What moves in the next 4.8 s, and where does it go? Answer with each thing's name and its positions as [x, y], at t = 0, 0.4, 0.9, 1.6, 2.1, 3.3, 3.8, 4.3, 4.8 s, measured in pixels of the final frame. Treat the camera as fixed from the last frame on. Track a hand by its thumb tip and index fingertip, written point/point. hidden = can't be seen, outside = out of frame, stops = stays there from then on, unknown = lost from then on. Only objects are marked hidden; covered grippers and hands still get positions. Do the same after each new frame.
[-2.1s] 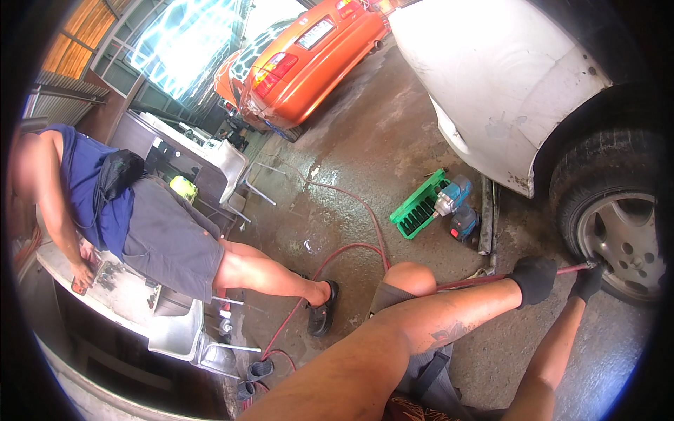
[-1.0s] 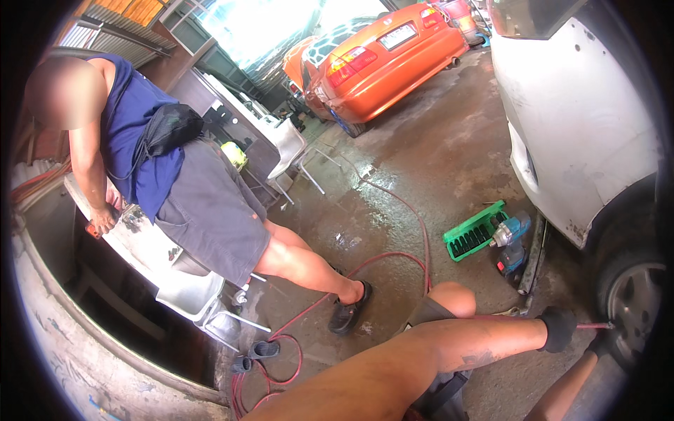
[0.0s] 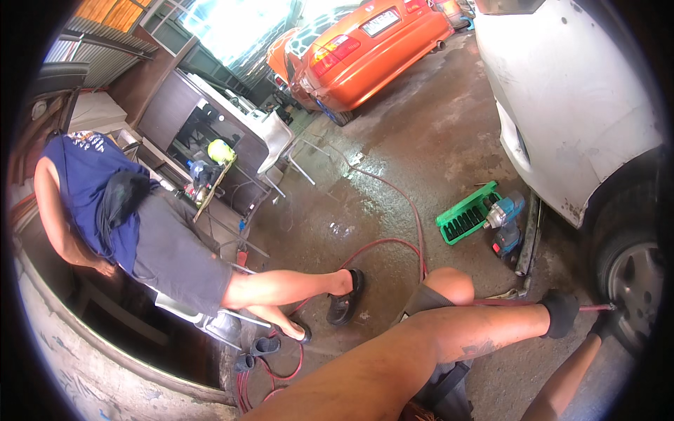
left hand: [562, 322]/[562, 313] [561, 322]/[561, 314] [562, 323]/[562, 314] [562, 324]/[562, 314] [564, 320]/[565, 311] [573, 303]/[573, 294] [574, 302]/[573, 296] [570, 299]/[566, 297] [567, 295]/[564, 292]
right hand: [626, 304]/[622, 295] [626, 305]/[621, 295] [626, 304]/[621, 296] [624, 304]/[621, 297] [620, 304]/[621, 299] [618, 307]/[618, 302] [604, 310]/[611, 307] [623, 311]/[618, 301] [622, 303]/[612, 299]

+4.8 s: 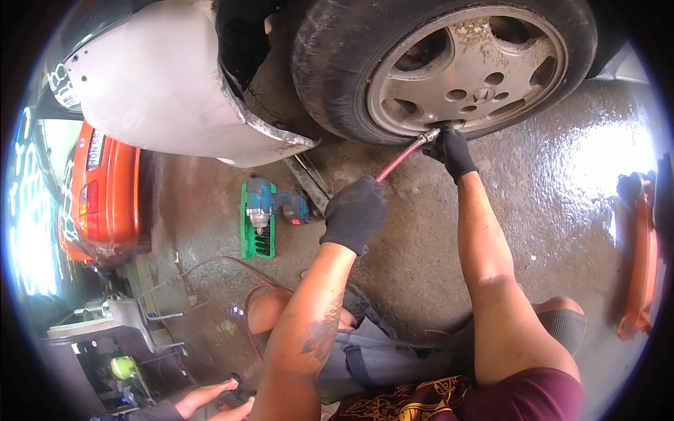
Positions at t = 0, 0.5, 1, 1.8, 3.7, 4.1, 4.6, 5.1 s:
left hand: [372, 194]/[368, 194] [370, 188]/[362, 188] [383, 166]/[376, 171] [380, 168]/[374, 173] [385, 173]/[377, 178] [389, 177]/[383, 179] [387, 171]/[378, 176] [394, 177]/[384, 182]
right hand: [444, 119]/[430, 128] [435, 136]/[432, 136] [450, 119]/[432, 128] [432, 130]/[427, 135] [430, 126]/[424, 131] [434, 122]/[427, 126] [431, 126]/[426, 130] [426, 136]/[427, 129]

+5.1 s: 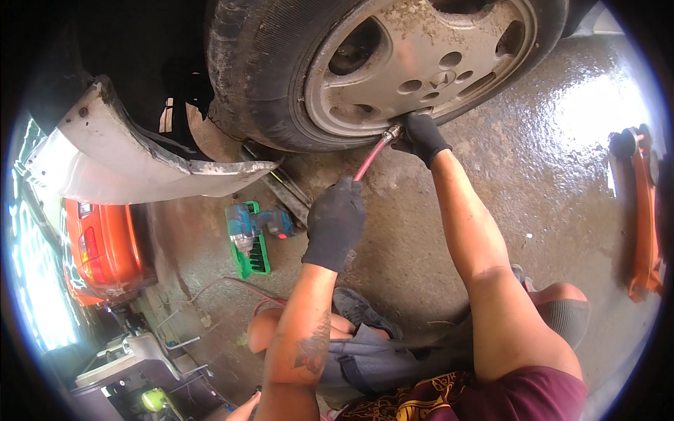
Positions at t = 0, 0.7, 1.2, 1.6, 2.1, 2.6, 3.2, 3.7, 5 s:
red air hose with metal coupler: [371, 157] [389, 137] [393, 132] [392, 131] [345, 215] stops
left hand: [356, 186]/[349, 191] [394, 137]/[387, 142] stops
right hand: [391, 129]/[391, 122] [400, 145]/[404, 124] [400, 119]/[401, 120] [404, 117]/[402, 122] [403, 135]/[408, 106] stops

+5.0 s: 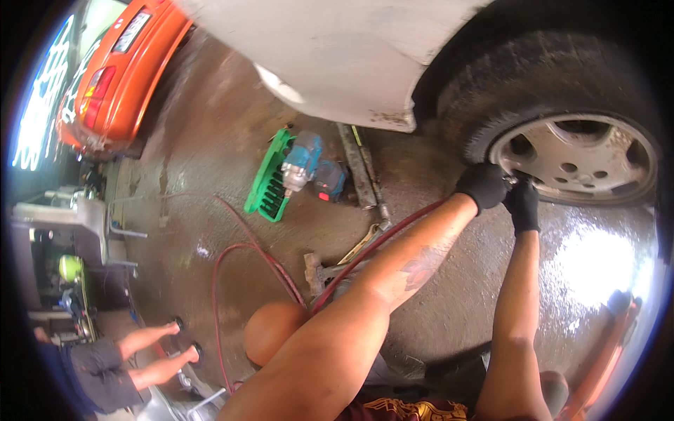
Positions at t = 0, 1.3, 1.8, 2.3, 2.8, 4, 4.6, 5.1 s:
red air hose with metal coupler: [411, 219] [497, 180] [495, 176] [495, 180] [502, 186] [487, 177] [492, 184] [498, 183]
small metal air chuck: hidden hidden hidden hidden [525, 192] hidden [505, 186] [514, 184]
left hand: [507, 183]/[496, 183] [504, 183]/[492, 182] [502, 181]/[492, 176] [504, 181]/[489, 180] [499, 190]/[492, 183] [483, 183]/[484, 177] [490, 190]/[474, 186] [498, 189]/[483, 186]
right hand: [500, 186]/[518, 167] [494, 192]/[507, 176] [492, 188]/[504, 172] [500, 189]/[501, 180] [552, 184]/[539, 188] [592, 178]/[578, 176] [500, 203]/[495, 201] [514, 186]/[506, 182]

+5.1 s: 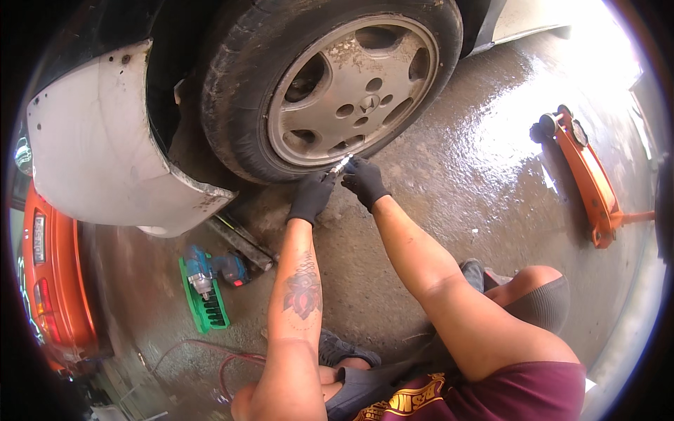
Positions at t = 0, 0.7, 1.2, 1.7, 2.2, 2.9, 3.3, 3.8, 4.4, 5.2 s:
red air hose with metal coupler: [335, 169] [336, 163] [334, 164] [300, 261] stops
left hand: [334, 174]/[326, 182] [332, 167]/[327, 176] [332, 165]/[327, 174] [340, 163]/[338, 164] [337, 161]/[335, 166] stops
right hand: [350, 159]/[345, 162] [351, 145]/[344, 158] [344, 149]/[343, 159] [361, 156]/[350, 145] stops

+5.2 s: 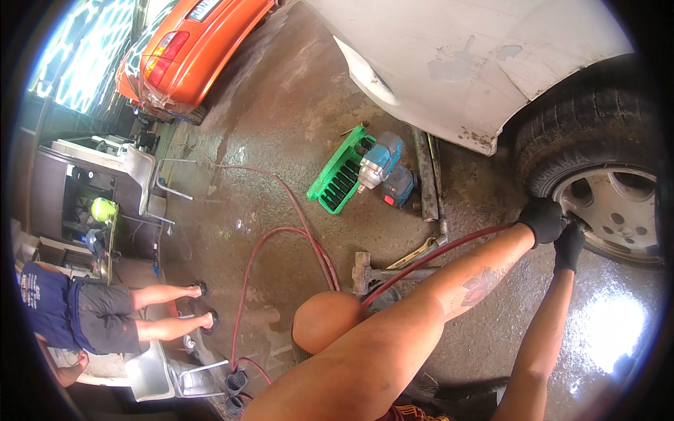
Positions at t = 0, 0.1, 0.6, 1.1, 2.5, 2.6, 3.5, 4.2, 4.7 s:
red air hose with metal coupler: [453, 243] [454, 244] [457, 279] [275, 386] outside outside outside hidden outside
small metal air chuck: hidden hidden hidden hidden outside outside outside [548, 193] [548, 193]
left hand: [561, 224]/[553, 221] [561, 224]/[554, 221] [561, 237]/[554, 239] [502, 388]/[527, 374] outside outside [510, 373]/[506, 413] unknown
right hand: [563, 221]/[569, 214] [564, 221]/[570, 213] [577, 235]/[559, 227] [574, 318]/[534, 356] outside outside outside unknown

